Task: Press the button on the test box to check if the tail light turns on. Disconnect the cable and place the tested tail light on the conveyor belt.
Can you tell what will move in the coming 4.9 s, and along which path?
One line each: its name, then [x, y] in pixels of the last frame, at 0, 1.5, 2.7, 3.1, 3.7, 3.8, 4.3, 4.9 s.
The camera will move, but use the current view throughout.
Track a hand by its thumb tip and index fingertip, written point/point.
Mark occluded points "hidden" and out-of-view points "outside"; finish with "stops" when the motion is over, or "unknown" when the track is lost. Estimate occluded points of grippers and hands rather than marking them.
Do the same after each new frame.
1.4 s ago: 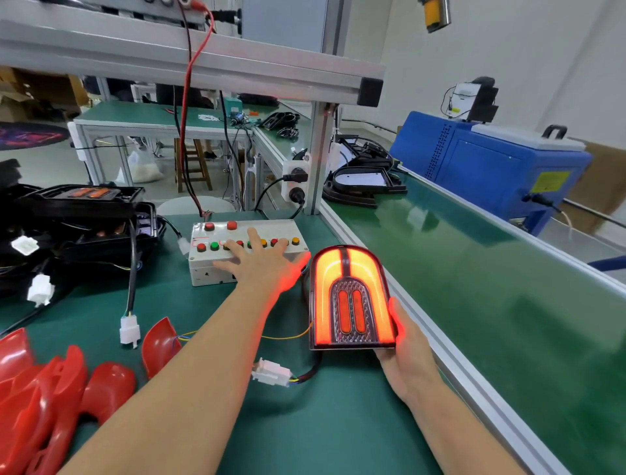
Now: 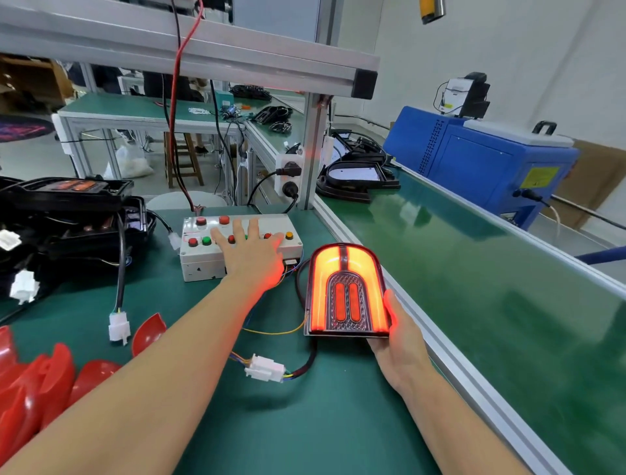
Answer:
white test connector with colored wires: [257, 367] [257, 367] [257, 350] [258, 343] [258, 339] [259, 334] [218, 321] hidden
left hand: [277, 248]/[280, 227] [255, 303]/[273, 297] [259, 346]/[279, 339] [255, 354]/[270, 341] [256, 354]/[271, 333] [256, 349]/[265, 334] [204, 328]/[221, 320] [330, 303]/[297, 286]
right hand: [385, 291]/[364, 291] [375, 287]/[360, 287] [254, 355]/[255, 339] [257, 343]/[257, 333] [261, 334]/[254, 332] [262, 330]/[255, 330] [289, 318]/[289, 332] [362, 287]/[367, 289]

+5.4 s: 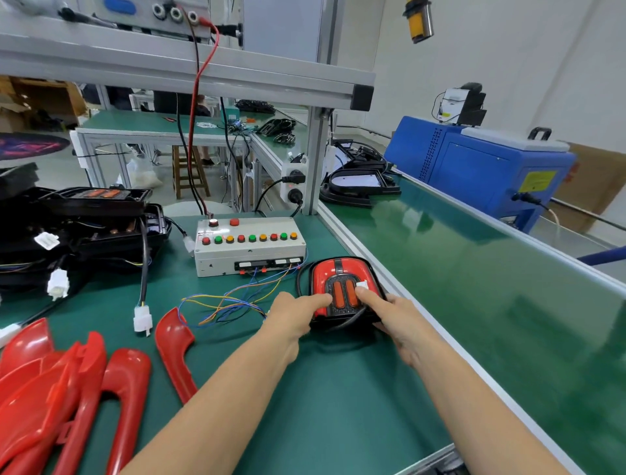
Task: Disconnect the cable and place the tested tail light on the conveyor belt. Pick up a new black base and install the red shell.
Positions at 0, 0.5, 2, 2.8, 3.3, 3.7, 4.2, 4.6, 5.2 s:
red and black tail light: [344, 291] [357, 274] [440, 233] [438, 236] [431, 232] [430, 233] [405, 241] stops
left hand: [333, 295]/[299, 298] [338, 305]/[337, 281] [412, 236]/[408, 242] [426, 238]/[411, 236] [433, 236]/[443, 249] [389, 263]/[384, 262] [317, 260]/[314, 222] [217, 265]/[216, 218] [1, 210]/outside
right hand: [352, 287]/[355, 296] [369, 278]/[366, 270] [444, 241]/[444, 245] [436, 239]/[445, 259] [425, 245]/[431, 256] [425, 234]/[446, 233] [327, 240]/[344, 223] [231, 231]/[245, 207] [96, 210]/[114, 185]

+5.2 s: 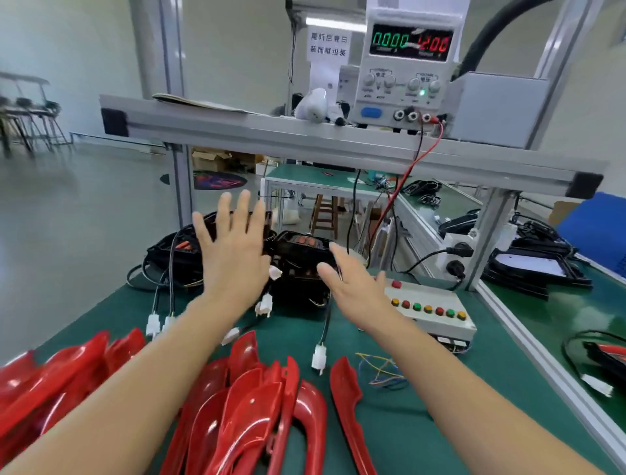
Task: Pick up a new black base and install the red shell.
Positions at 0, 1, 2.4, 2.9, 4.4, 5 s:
white test connector with colored wires: [438, 406] [438, 406] [438, 406] hidden hidden [474, 415]
black tail light base with cable: hidden [246, 207] [399, 312] [456, 366] [502, 412] [529, 411]
left hand: [265, 248]/[256, 194] [242, 226]/[245, 204] [149, 267]/[161, 248] [268, 280]/[287, 286] [438, 457]/[458, 434] [374, 385]/[391, 384]
right hand: [320, 260]/[329, 240] [291, 229]/[297, 231] [422, 320]/[396, 318] [481, 379]/[451, 374] [525, 416]/[499, 412] [546, 412]/[529, 413]

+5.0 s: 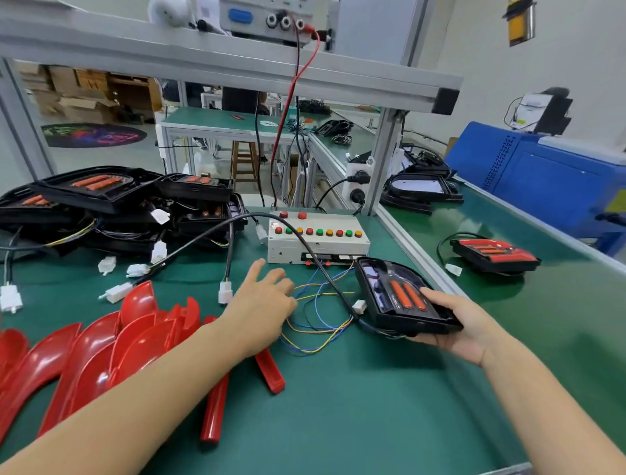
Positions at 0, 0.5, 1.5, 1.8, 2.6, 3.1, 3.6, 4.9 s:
white test connector with colored wires: [359, 307] [349, 322] [329, 311] stops
black tail light base with cable: [405, 297] [411, 285] [378, 305] [366, 309] [354, 316] [378, 312] [372, 315] [367, 318]
curved red shell: [266, 364] [266, 364] [267, 348] [297, 319] [334, 275] [394, 277] [396, 293] [392, 291]
left hand: [279, 305]/[297, 301] [302, 310]/[319, 312] [254, 341]/[277, 333] [284, 312]/[307, 304] [333, 266]/[349, 256] [347, 275]/[338, 274] [339, 288]/[340, 280] [366, 256]/[362, 260]
right hand: [415, 293]/[403, 298] [424, 283]/[408, 286] [385, 292]/[394, 278] [373, 297]/[378, 283] [352, 296]/[342, 269] [421, 292]/[421, 294] [405, 309]/[404, 311] [396, 321]/[397, 297]

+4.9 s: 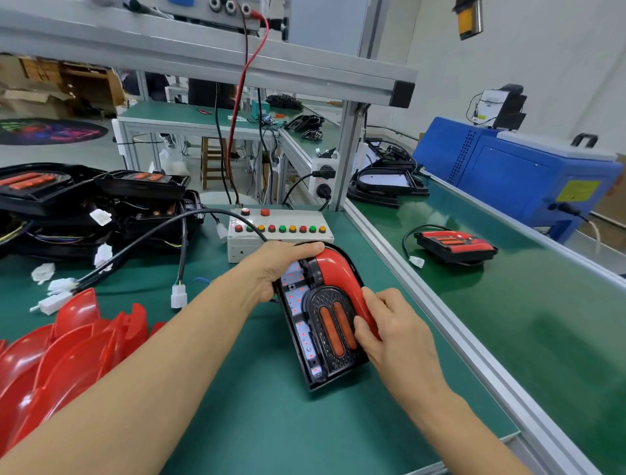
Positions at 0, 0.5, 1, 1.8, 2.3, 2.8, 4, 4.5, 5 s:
black tail light base with cable: [325, 315] [328, 319] [324, 320] [317, 308] [311, 312] stops
curved red shell: [348, 286] [351, 294] [344, 293] [328, 285] [341, 301] stops
curved red shell: hidden hidden hidden hidden hidden hidden outside [47, 238] [140, 249]
left hand: [325, 252]/[322, 256] [322, 255]/[321, 264] [312, 253]/[310, 266] [155, 272]/[186, 257] [23, 275]/[67, 248] outside outside [9, 171]/[1, 146] [116, 186]/[127, 185]
right hand: [355, 316]/[356, 292] [352, 329]/[342, 314] [342, 319]/[338, 315] [343, 287]/[338, 287] [174, 321]/[167, 291] [134, 348]/[124, 319] [132, 329]/[122, 309] [97, 298]/[100, 253] [136, 294]/[128, 266]

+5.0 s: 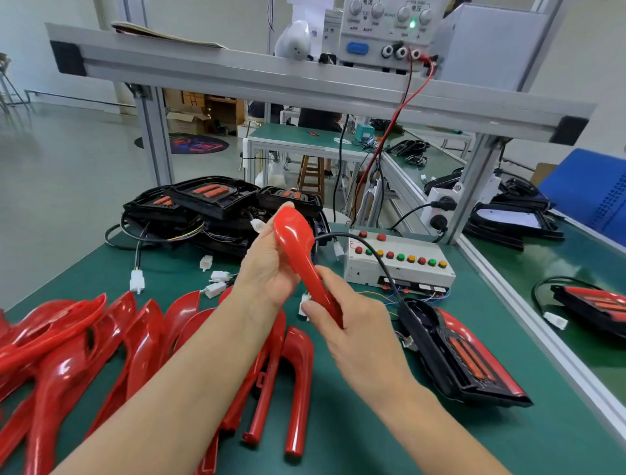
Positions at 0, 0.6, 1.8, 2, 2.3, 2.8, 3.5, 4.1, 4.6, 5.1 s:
black tail light base with cable: [462, 355] [462, 355] [471, 346] [478, 351] [486, 351] [491, 354] [481, 335] [497, 340] [489, 339] [485, 325]
curved red shell: [480, 349] [480, 349] [480, 333] [488, 341] [494, 341] [498, 342] [484, 309] [497, 316] [493, 318] [497, 312]
curved red shell: [304, 262] [373, 275] [428, 335] [425, 335] [426, 335] [426, 338] [417, 331] [424, 331] [421, 331] [411, 317]
left hand: [293, 206]/[297, 205] [357, 230]/[369, 231] [405, 298]/[421, 304] [404, 299]/[422, 305] [405, 297]/[425, 302] [412, 296]/[427, 295] [413, 282]/[407, 277] [430, 288]/[419, 277] [423, 290]/[417, 279] [428, 287]/[429, 273]
right hand: [300, 302]/[298, 276] [373, 303]/[376, 271] [425, 367]/[433, 341] [419, 388]/[435, 358] [424, 386]/[437, 355] [427, 397]/[444, 361] [512, 368]/[511, 371] [445, 381]/[434, 360] [431, 379]/[435, 361] [562, 352]/[493, 343]

